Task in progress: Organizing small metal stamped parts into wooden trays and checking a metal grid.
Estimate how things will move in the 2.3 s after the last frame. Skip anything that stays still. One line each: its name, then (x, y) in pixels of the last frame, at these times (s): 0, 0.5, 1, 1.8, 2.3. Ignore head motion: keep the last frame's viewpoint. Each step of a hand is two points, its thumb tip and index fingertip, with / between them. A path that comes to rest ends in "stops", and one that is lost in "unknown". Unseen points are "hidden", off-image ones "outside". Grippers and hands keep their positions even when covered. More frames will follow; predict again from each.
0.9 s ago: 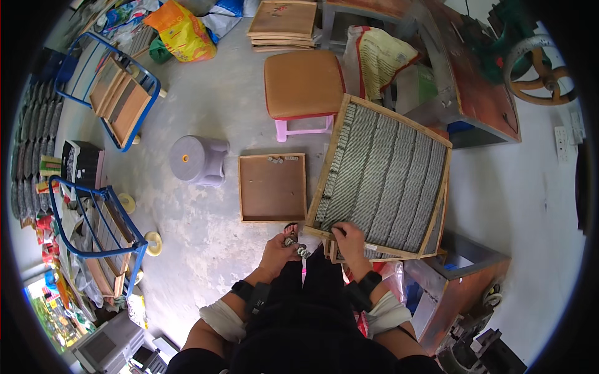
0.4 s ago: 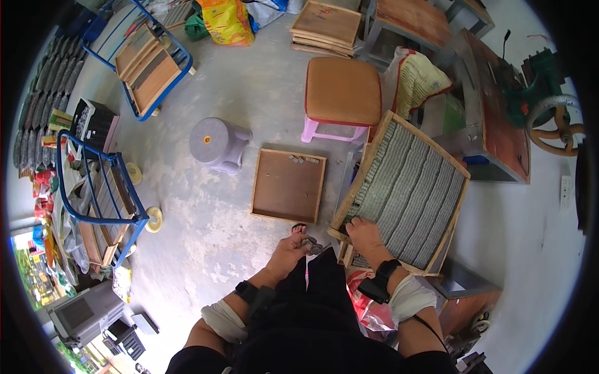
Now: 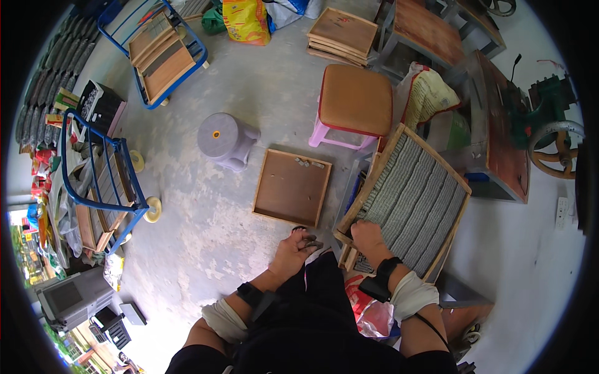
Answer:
bunch of small metal stamped parts: (311, 243) (304, 245) (298, 250) (291, 253) (295, 251)
left hand: (314, 248)/(314, 238) (307, 251)/(305, 234) (302, 257)/(300, 242) (293, 257)/(292, 245) (299, 256)/(297, 245)

